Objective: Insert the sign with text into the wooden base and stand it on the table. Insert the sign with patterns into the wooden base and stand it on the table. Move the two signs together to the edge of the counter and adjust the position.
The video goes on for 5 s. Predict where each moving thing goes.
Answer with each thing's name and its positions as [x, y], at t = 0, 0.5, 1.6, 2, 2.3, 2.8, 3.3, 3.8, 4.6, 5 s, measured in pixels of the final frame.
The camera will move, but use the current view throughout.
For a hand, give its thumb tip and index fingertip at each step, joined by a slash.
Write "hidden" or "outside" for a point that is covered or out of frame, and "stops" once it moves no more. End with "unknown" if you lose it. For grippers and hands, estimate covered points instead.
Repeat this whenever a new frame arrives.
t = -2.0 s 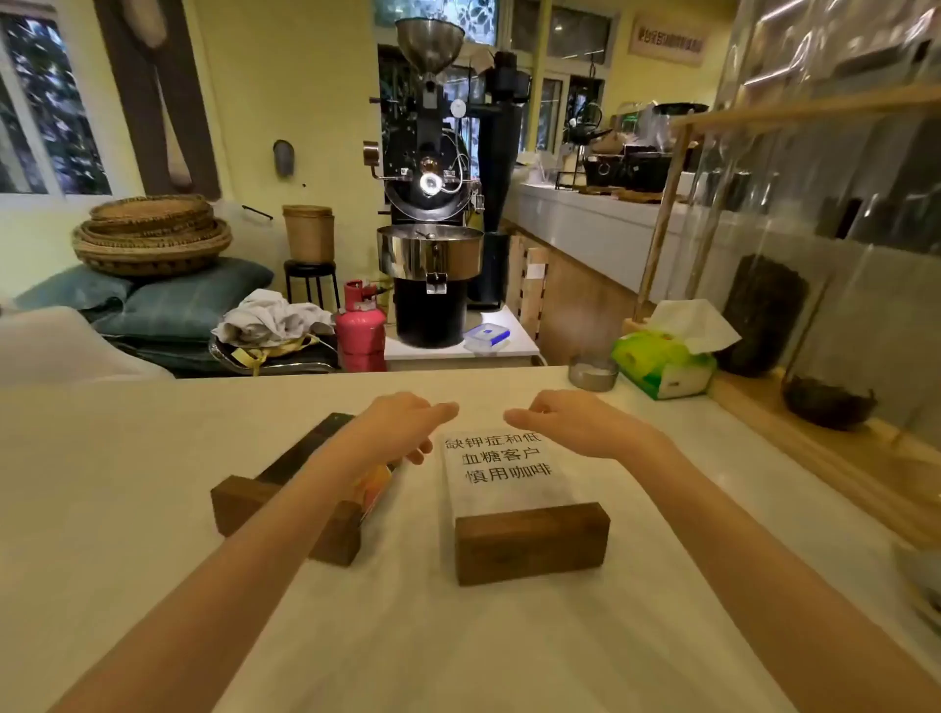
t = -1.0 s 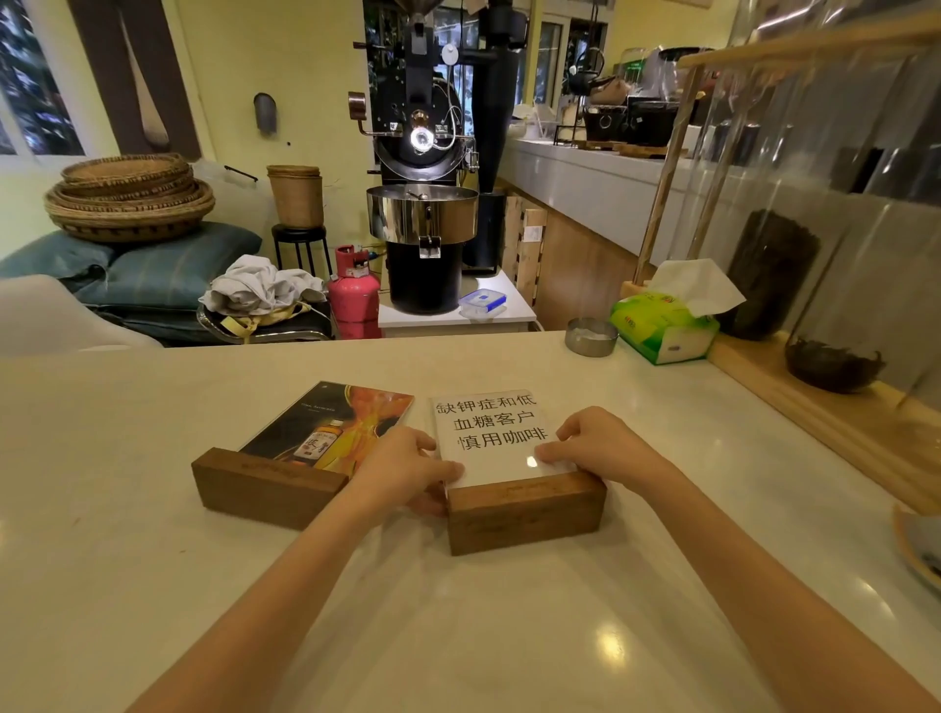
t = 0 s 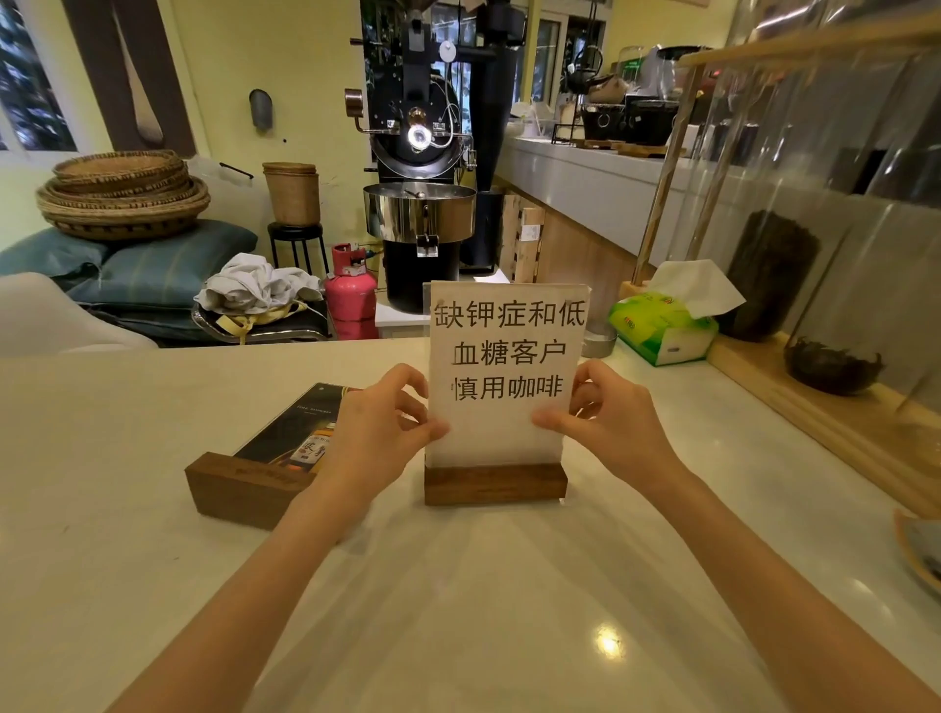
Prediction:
white text sign with wooden base: [503, 397] [504, 406] [506, 407] [506, 407] [506, 407] [506, 407] [506, 407] [513, 402] [620, 410] [707, 410]
orange and black picture sign with wooden base: [291, 456] [291, 456] [297, 455] [290, 442] [281, 401] [292, 411] [300, 410] [300, 408] [435, 389] [549, 368]
left hand: [448, 422]/[429, 395] [447, 432]/[432, 407] [251, 438]/[253, 453] [249, 444]/[256, 437] [242, 431]/[242, 419] [254, 441]/[252, 424] [282, 449]/[285, 420] [282, 463]/[264, 404] [411, 439]/[385, 392] [517, 415]/[494, 370]
right hand: [531, 414]/[557, 384] [532, 425]/[547, 387] [342, 469]/[343, 471] [333, 458]/[339, 446] [332, 444]/[344, 412] [352, 460]/[362, 423] [454, 507]/[449, 491] [537, 461]/[540, 418] [657, 467]/[656, 434] [747, 467]/[746, 434]

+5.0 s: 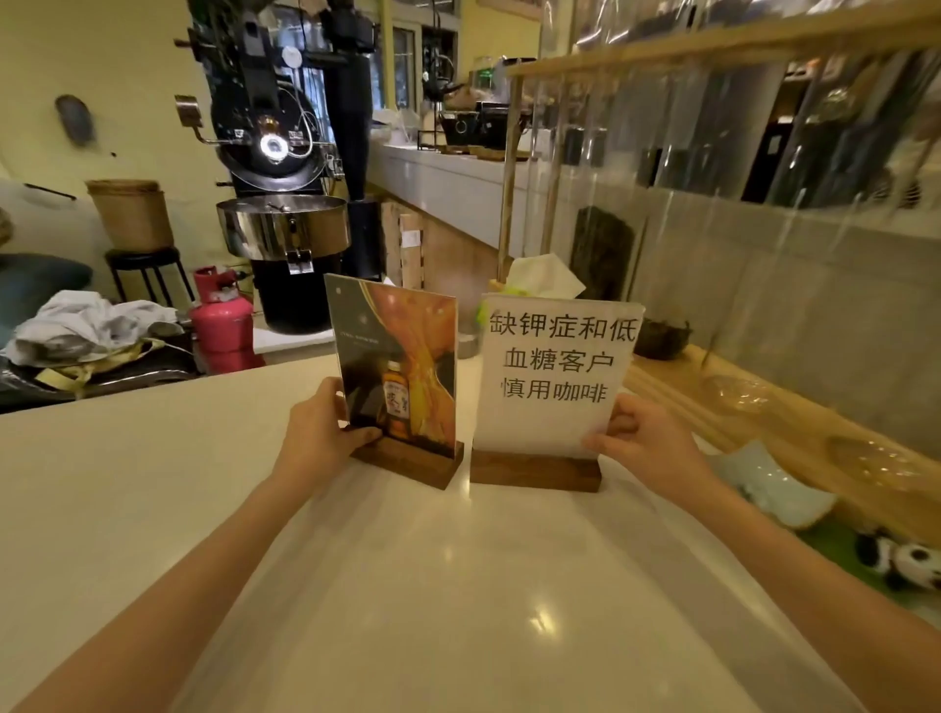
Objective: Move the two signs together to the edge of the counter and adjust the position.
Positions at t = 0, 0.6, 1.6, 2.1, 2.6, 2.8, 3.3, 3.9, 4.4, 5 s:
white text sign with wooden base: [551, 394] [639, 366] [686, 364] stops
orange and black picture sign with wooden base: [398, 379] [517, 338] [591, 320] [595, 315] [596, 307] [597, 308] [600, 306] [607, 303] stops
left hand: [380, 431]/[352, 388] [496, 379]/[477, 341] [564, 353]/[554, 318] [580, 359]/[570, 352] [590, 371]/[582, 366] [591, 372]/[581, 362] [595, 367]/[583, 357] [604, 362]/[586, 347] [603, 368]/[589, 370] [627, 392]/[636, 384]
right hand: [587, 441]/[584, 411] [668, 410]/[668, 386] [714, 408]/[725, 391] [721, 272]/[768, 235] [613, 257]/[626, 262] [613, 257]/[618, 263] [620, 251]/[619, 260] [627, 249]/[626, 259] [623, 249]/[630, 258] [672, 282]/[677, 276]

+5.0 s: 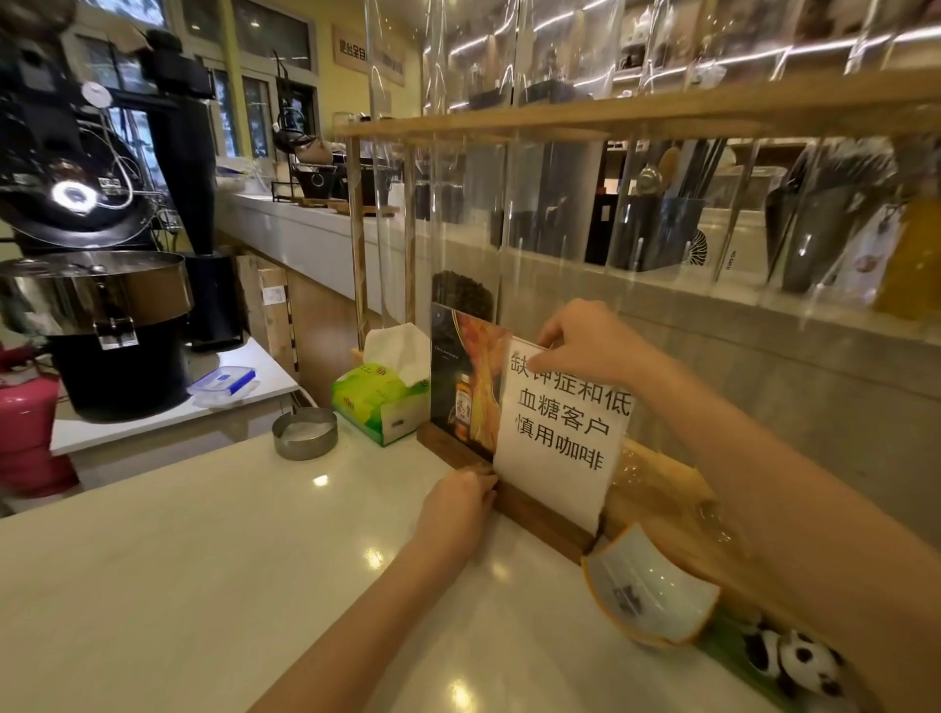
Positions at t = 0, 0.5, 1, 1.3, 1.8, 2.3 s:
left hand: [499, 482]/[509, 468] [496, 560]/[511, 528] [495, 562]/[506, 532] [492, 568]/[501, 534] [496, 487]/[507, 474] [502, 500]/[510, 473]
right hand: [526, 364]/[532, 355] [530, 359]/[537, 352] [531, 358]/[541, 351] [532, 356]/[542, 350] [531, 359]/[546, 355] [528, 349]/[552, 355]

